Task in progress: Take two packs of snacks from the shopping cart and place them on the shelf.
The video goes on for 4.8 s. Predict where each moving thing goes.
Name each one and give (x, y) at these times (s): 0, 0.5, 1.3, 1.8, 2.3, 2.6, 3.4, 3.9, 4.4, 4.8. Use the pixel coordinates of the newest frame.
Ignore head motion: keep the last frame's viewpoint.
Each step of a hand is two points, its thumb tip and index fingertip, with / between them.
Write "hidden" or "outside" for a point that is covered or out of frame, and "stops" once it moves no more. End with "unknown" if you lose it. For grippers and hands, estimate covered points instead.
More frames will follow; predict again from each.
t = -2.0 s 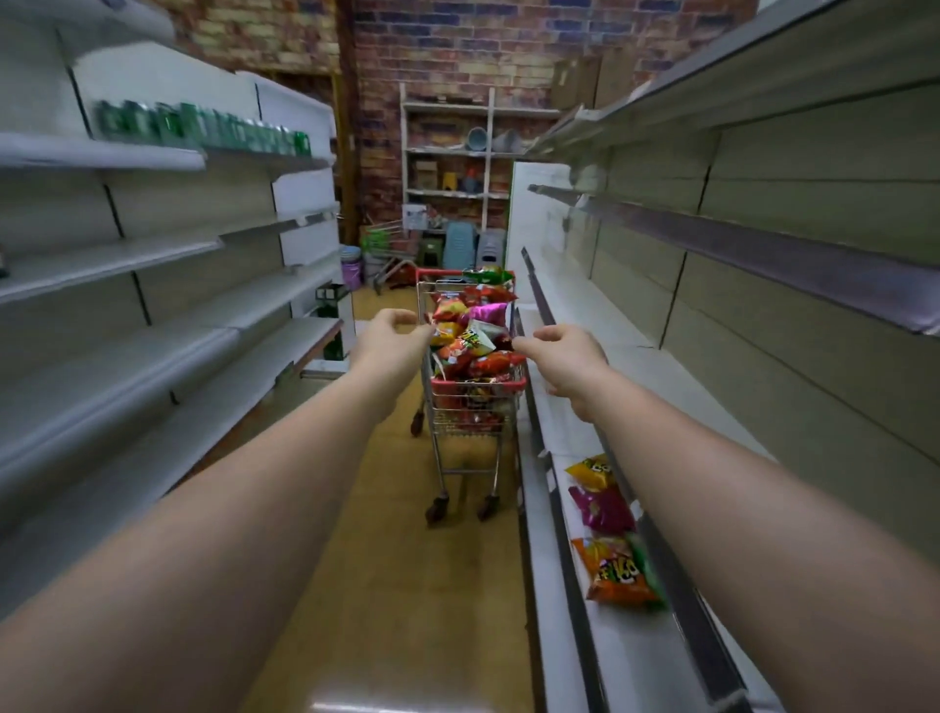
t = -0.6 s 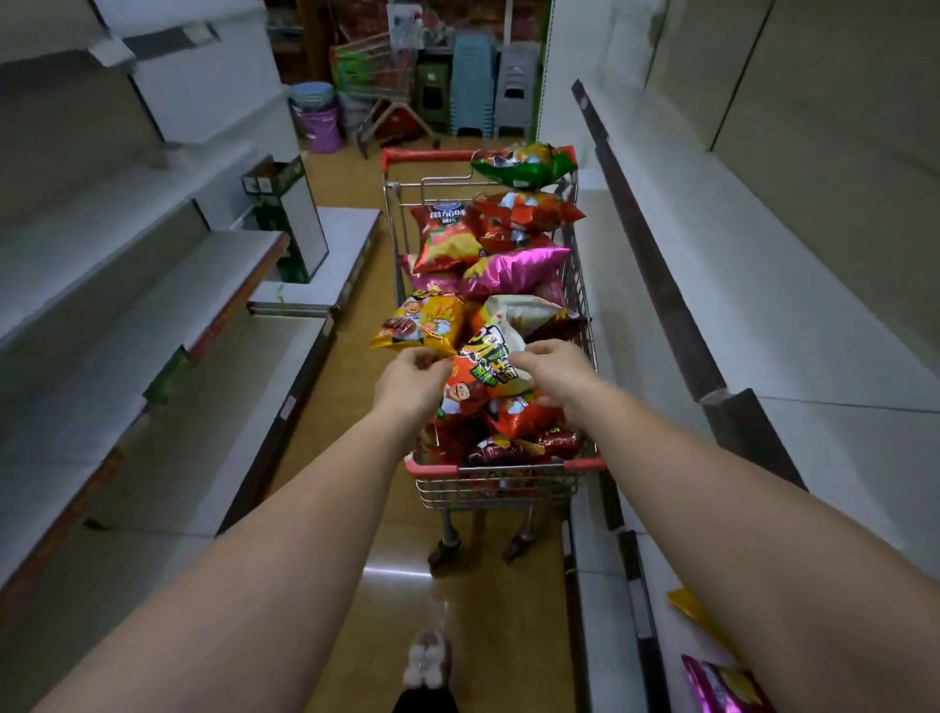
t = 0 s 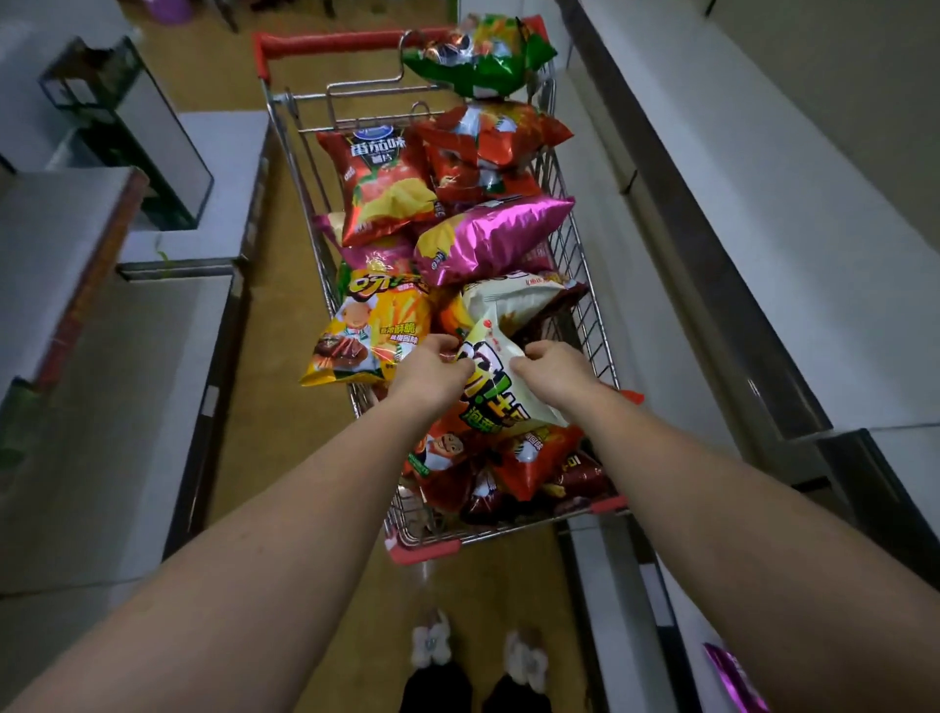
pale green and orange kimchi snack bag: (482, 400) (493, 367) (307, 276) (313, 299) (307, 303) (300, 314) (284, 149) hidden hidden hidden
yellow snack bag: (373, 329) (373, 329) (403, 286) (420, 336) (430, 349) (428, 356) (567, 202) hidden hidden hidden
left hand: (473, 353)/(456, 337) (502, 334)/(458, 323) (319, 232)/(286, 255) (311, 248)/(284, 281) (311, 253)/(289, 288) (300, 266)/(286, 297) (263, 39)/(272, 98) unknown
right hand: (515, 352)/(521, 353) (525, 308)/(521, 310) (413, 187)/(410, 166) (382, 299)/(425, 290) (354, 295)/(397, 315) (354, 309)/(368, 324) (466, 142)/(567, 146) unknown

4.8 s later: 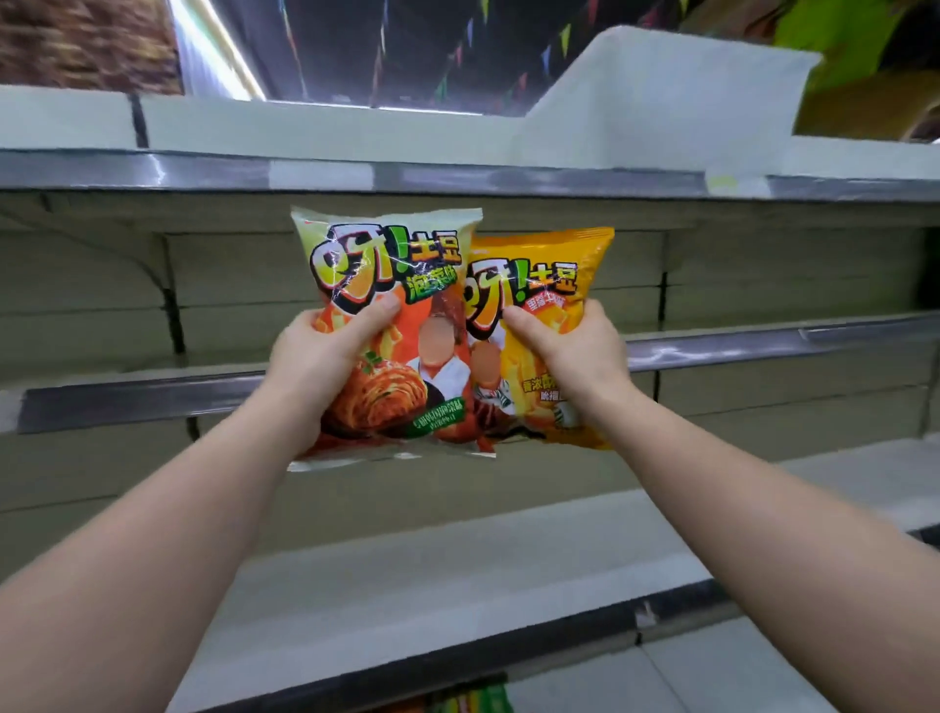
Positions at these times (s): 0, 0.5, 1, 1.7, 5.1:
pale green and orange kimchi snack bag: (389, 335) (728, 288) (894, 303) outside outside
yellow snack bag: (536, 335) (841, 299) outside outside outside
left hand: (397, 295)/(369, 311) (734, 252)/(684, 269) (925, 268)/(858, 287) outside outside
right hand: (507, 302)/(549, 302) (821, 260)/(853, 267) outside outside outside

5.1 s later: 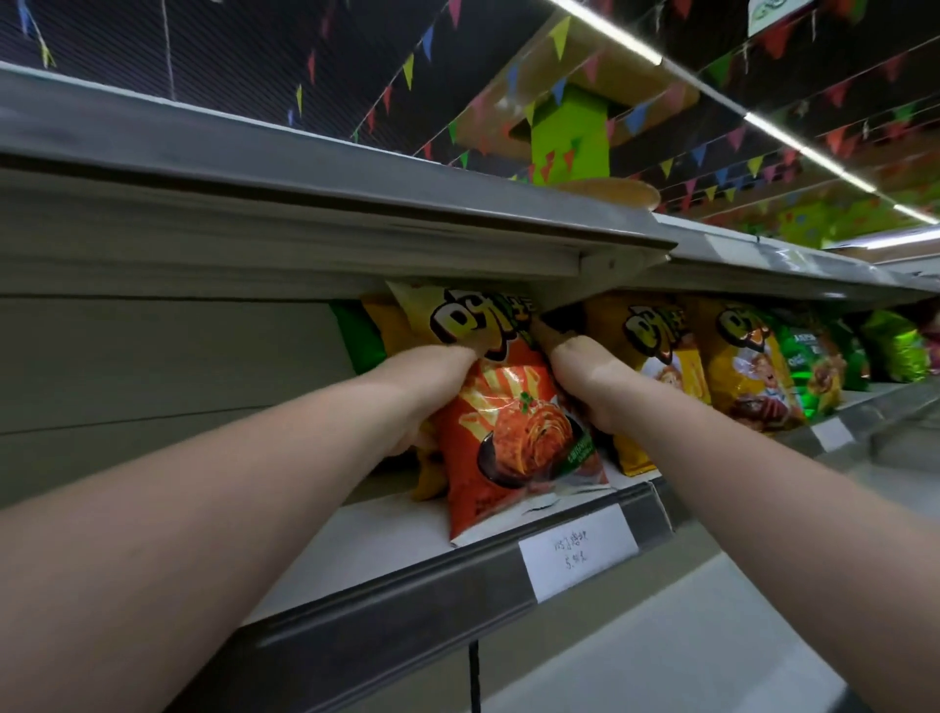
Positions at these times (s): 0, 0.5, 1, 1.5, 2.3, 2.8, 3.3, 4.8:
pale green and orange kimchi snack bag: (502, 412) (493, 412) (384, 385) hidden hidden hidden hidden hidden
left hand: (470, 353)/(474, 381) (383, 345)/(381, 359) outside unknown
right hand: (530, 326)/(516, 355) (493, 330)/(509, 313) outside unknown

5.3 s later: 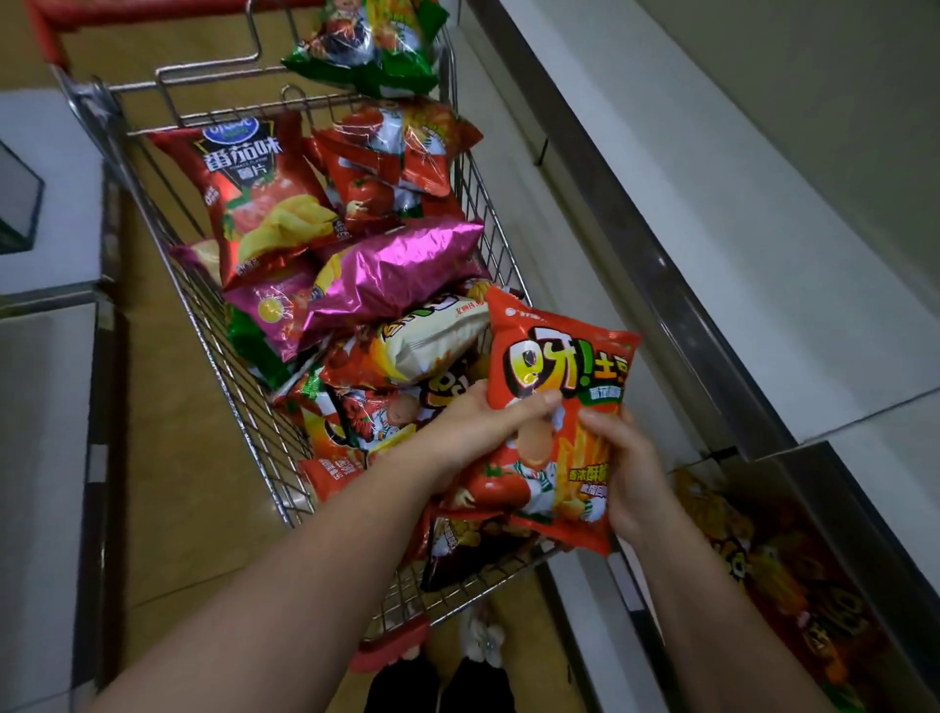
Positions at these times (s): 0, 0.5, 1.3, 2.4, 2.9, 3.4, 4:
red tomato fries snack bag: (552, 423) (336, 340) (320, 362) (371, 298) outside hidden hidden
pale green and orange kimchi snack bag: (416, 338) (460, 325) (497, 384) (525, 305) (672, 24) hidden hidden
left hand: (558, 397)/(545, 393) (337, 321)/(327, 301) (330, 351)/(301, 334) (409, 274)/(331, 262) outside unknown
right hand: (559, 415)/(558, 386) (442, 318)/(445, 333) (517, 403)/(507, 343) (500, 312)/(535, 271) outside unknown

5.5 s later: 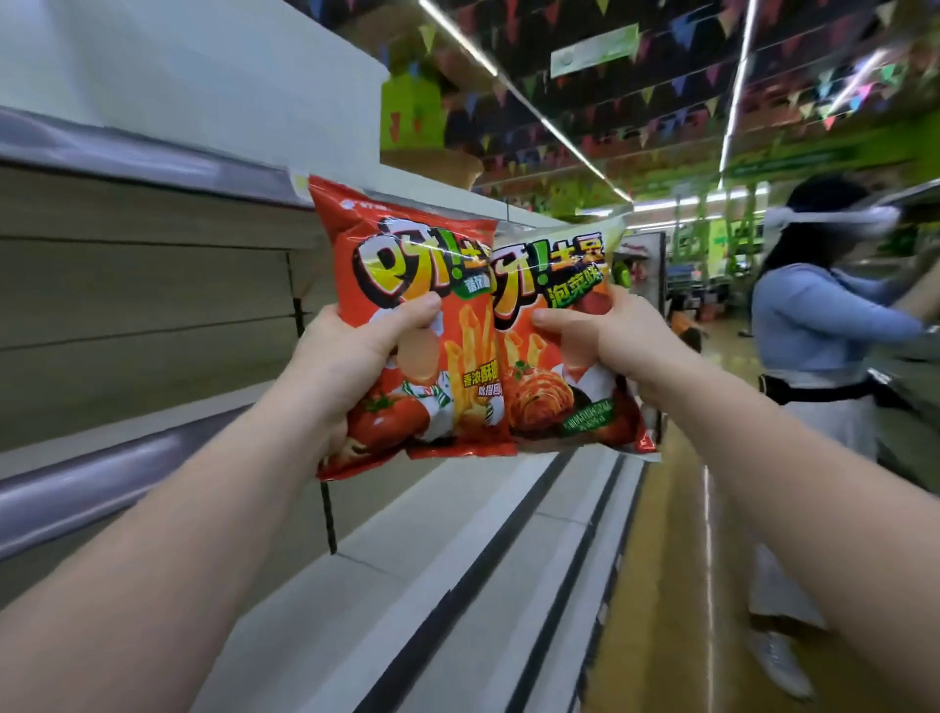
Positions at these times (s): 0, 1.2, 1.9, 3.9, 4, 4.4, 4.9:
red tomato fries snack bag: (419, 331) (578, 299) (550, 283) (542, 283) (538, 284) (542, 284) (540, 275)
pale green and orange kimchi snack bag: (566, 338) (626, 295) (575, 285) hidden hidden (508, 302) (508, 302)
left hand: (444, 298)/(422, 301) (572, 276)/(577, 299) (536, 261)/(538, 282) unknown
right hand: (521, 308)/(564, 289) (617, 273)/(619, 289) (563, 269)/(566, 284) (539, 278)/(530, 267) (538, 278)/(529, 267) (536, 277)/(529, 271) (501, 284)/(487, 278)

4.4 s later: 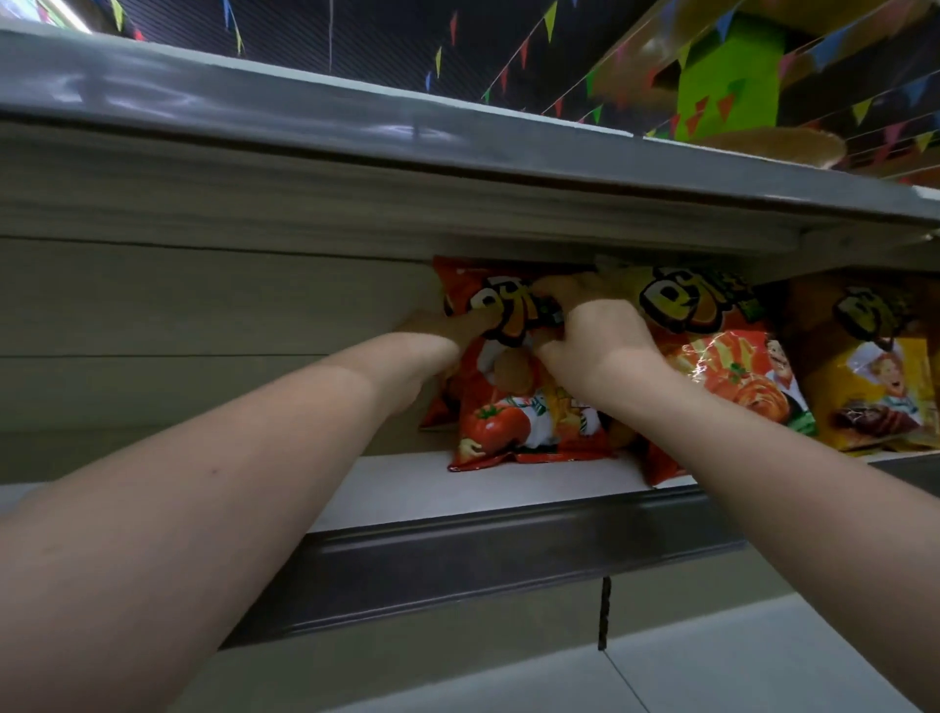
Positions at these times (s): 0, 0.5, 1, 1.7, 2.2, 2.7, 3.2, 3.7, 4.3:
red tomato fries snack bag: (521, 368) (468, 332) hidden hidden hidden hidden hidden hidden hidden
left hand: (455, 345)/(443, 349) (5, 305)/(13, 295) unknown
right hand: (535, 333)/(540, 310) (124, 352)/(115, 322) unknown

